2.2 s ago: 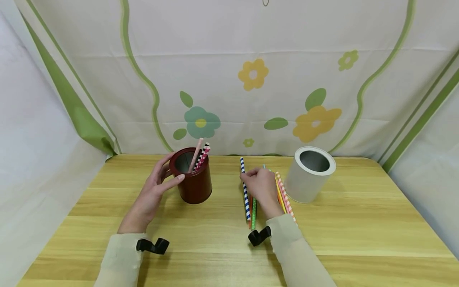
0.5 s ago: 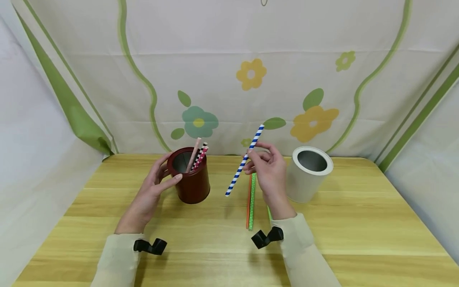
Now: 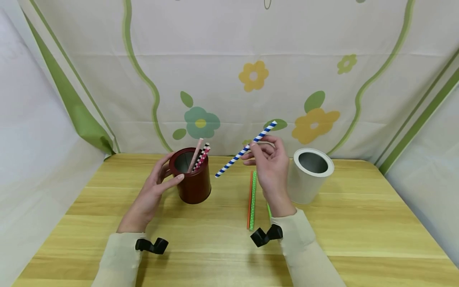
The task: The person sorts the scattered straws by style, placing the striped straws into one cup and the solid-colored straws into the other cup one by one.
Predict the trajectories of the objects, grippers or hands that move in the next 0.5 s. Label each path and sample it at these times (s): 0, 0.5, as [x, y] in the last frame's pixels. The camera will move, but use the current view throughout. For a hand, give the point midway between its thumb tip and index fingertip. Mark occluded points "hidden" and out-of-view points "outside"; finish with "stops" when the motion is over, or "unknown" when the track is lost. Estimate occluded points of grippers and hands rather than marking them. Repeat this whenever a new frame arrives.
blue and white striped straw: [246, 149] [236, 144]
right hand: [255, 141] [244, 137]

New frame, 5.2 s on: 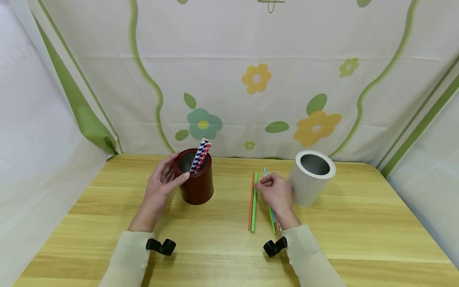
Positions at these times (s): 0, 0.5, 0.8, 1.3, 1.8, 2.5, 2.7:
green polka-dot straw: [255, 202] [255, 202] [255, 202] [256, 198] [254, 187] [262, 170] [265, 165]
right hand: [259, 185] [256, 191] [256, 190] [259, 183] [258, 172] [271, 160] [274, 156]

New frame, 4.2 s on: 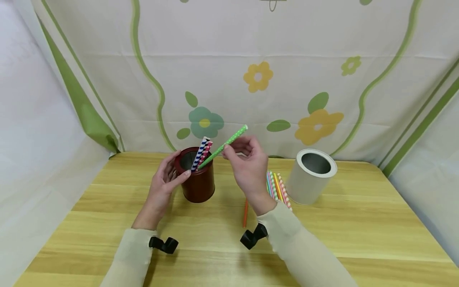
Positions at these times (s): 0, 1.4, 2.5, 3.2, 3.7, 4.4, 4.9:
green polka-dot straw: [220, 149] [207, 158] stops
right hand: [228, 144] [214, 161] [271, 183] [270, 185] [266, 185] [271, 167] [271, 162]

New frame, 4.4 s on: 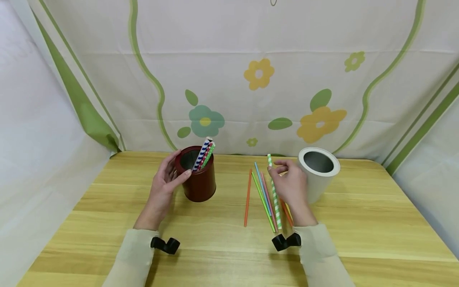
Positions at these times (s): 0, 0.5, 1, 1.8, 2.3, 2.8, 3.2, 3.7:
green and white striped straw: [275, 193] [269, 185] [265, 179] [264, 165] [265, 162] [265, 159] [267, 154] [258, 146]
right hand: [273, 165] [272, 161] [274, 159] [280, 154] [282, 152] [282, 152] [286, 149] [279, 141]

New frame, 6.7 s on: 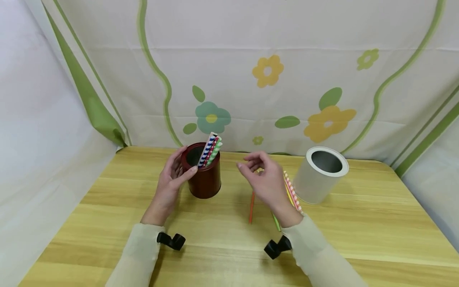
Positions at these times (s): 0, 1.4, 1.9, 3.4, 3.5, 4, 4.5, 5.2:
orange and white striped straw: [294, 195] [296, 201] [297, 202] [290, 186] [290, 181] [285, 158] [271, 144] [249, 135]
right hand: [241, 164] [302, 211] [301, 213] [293, 199] [291, 195] [280, 171] [261, 158] [236, 148]

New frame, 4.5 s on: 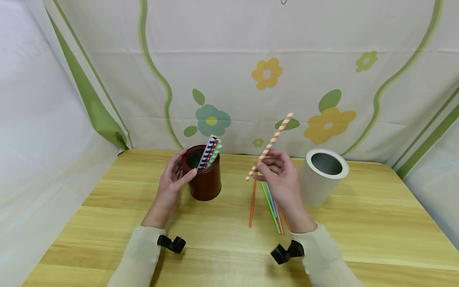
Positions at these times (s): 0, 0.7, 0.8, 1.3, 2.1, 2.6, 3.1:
orange and white striped straw: [270, 147] [248, 138] [244, 136] [228, 140] [225, 155] [214, 157] [214, 159]
right hand: [260, 160] [235, 150] [232, 149] [218, 152] [213, 152] [213, 153] [220, 155]

